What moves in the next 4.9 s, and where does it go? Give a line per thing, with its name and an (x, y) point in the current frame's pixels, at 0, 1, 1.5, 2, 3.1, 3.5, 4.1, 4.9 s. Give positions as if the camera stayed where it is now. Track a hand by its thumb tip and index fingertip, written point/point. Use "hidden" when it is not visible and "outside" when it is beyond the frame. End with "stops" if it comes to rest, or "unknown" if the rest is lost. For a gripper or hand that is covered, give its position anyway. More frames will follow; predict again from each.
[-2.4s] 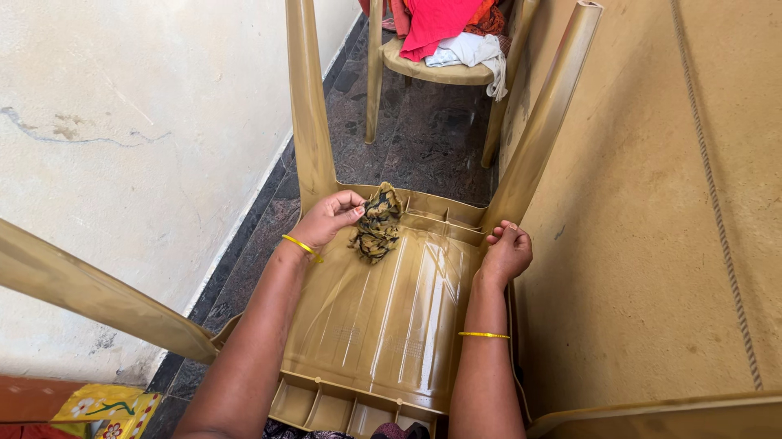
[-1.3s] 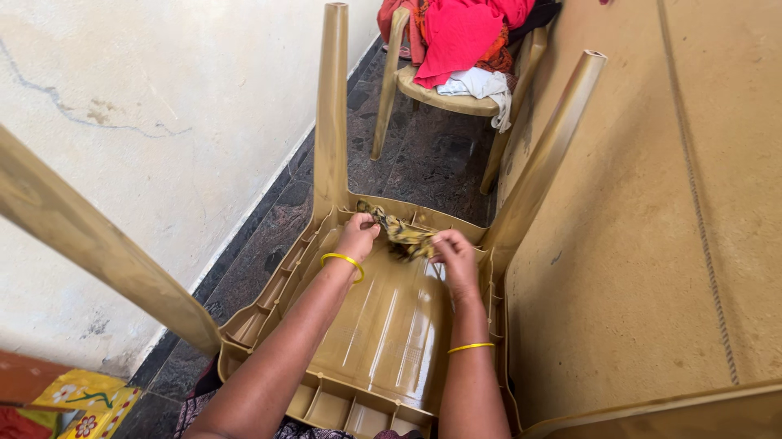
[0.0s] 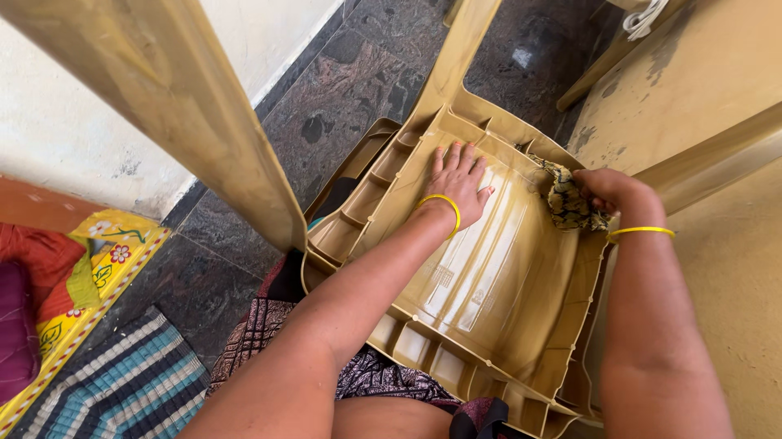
yellow and black patterned rag: (568, 199) (510, 155) (519, 154) (507, 146) (488, 114) (493, 114) (482, 116) (477, 116)
left hand: (490, 190)/(481, 157) (494, 189)/(487, 155) (494, 177)/(483, 173) (494, 188)/(487, 157) (497, 190)/(490, 159) stops
right hand: (575, 175)/(588, 199) (512, 139)/(519, 134) (556, 131)/(560, 132) (514, 122)/(523, 135) (503, 92)/(506, 90) (502, 102)/(493, 91) (482, 114)/(482, 97) (479, 123)/(461, 119)

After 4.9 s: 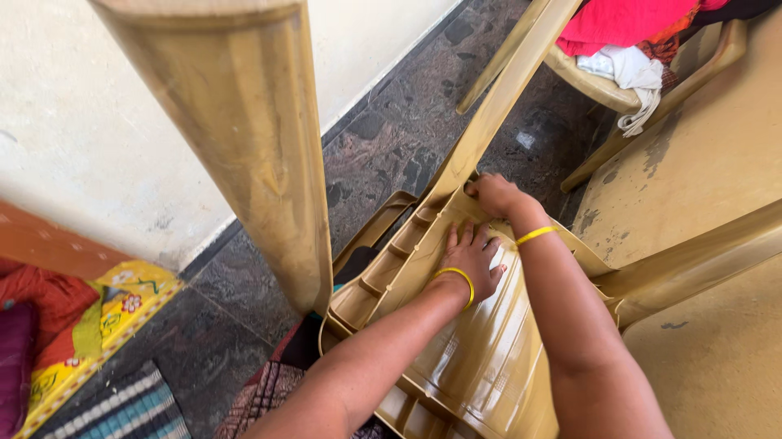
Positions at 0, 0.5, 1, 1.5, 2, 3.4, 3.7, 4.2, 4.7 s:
yellow and black patterned rag: (481, 192) (478, 191) (572, 13) (516, 113) (474, 188) (511, 235) (470, 231) (458, 214) (439, 265)
tan plastic chair: (470, 320) (478, 318) (491, 312) (487, 327) (471, 334) (476, 322) (476, 322) (460, 324) (463, 321)
left hand: (502, 268)/(495, 238) (505, 270)/(499, 237) (508, 272)/(502, 238) (508, 277)/(499, 246) (506, 276)/(500, 244) (465, 310)/(468, 303) (451, 280)/(460, 269) (457, 231)/(456, 228) (453, 220)/(464, 219)
right hand: (483, 199)/(466, 194) (484, 177)/(488, 161) outside (468, 191)/(454, 188) (442, 220)/(428, 221) (549, 215)/(537, 194) (495, 248)/(491, 230) (497, 275)/(490, 267) (451, 285)/(462, 287)

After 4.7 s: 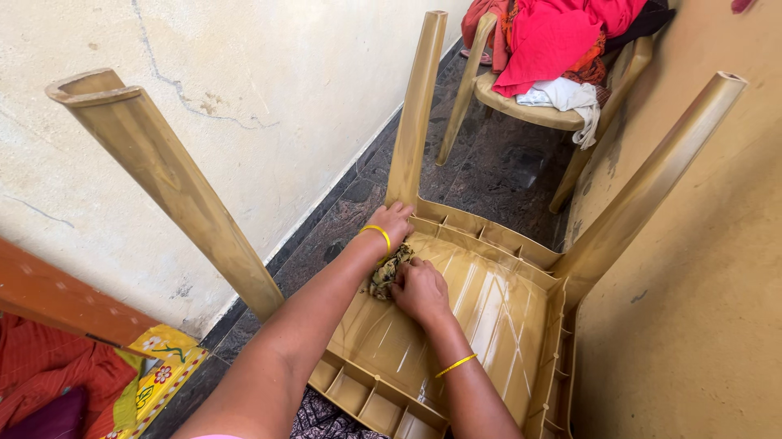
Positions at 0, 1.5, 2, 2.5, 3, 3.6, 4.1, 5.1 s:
yellow and black patterned rag: (390, 271) (383, 251) (390, 249) (365, 257) (368, 276) (371, 268) (427, 234) (417, 242)
left hand: (400, 233)/(410, 230) (352, 257)/(352, 255) (362, 247)/(363, 246) (333, 244)/(331, 243) (339, 274)/(343, 270) (336, 275)/(336, 274) (400, 225)/(410, 218) (400, 231)/(397, 226)
right hand: (394, 282)/(405, 282) (400, 268)/(403, 264) (401, 273)/(405, 263) (401, 265)/(400, 263) (381, 292)/(382, 291) (394, 273)/(393, 272) (436, 252)/(440, 245) (426, 258)/(424, 243)

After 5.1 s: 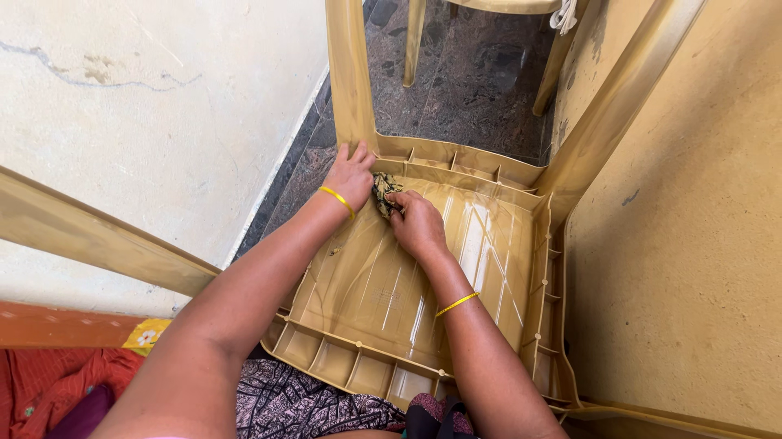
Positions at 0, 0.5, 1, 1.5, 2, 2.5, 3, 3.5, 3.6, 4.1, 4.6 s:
yellow and black patterned rag: (385, 194) (401, 176) (444, 184) (423, 182) (430, 180) (419, 174) (417, 181) (433, 182) (432, 180) (493, 196) (409, 285)
left hand: (366, 184)/(363, 178) (384, 189)/(378, 169) (423, 202)/(434, 194) (393, 233)/(390, 218) (408, 181)/(402, 170) (396, 166)/(394, 153) (390, 185)/(390, 173) (398, 189)/(395, 166) (398, 194)/(389, 169) (402, 201)/(392, 178) (409, 201)/(400, 180)
right hand: (396, 211)/(391, 195) (426, 185)/(429, 172) (462, 181)/(463, 168) (460, 182)/(461, 170) (457, 180)/(459, 168) (448, 181)/(446, 170) (449, 182)/(445, 174) (426, 201)/(427, 181) (426, 203)/(420, 182) (513, 216)/(507, 199) (422, 303)/(420, 279)

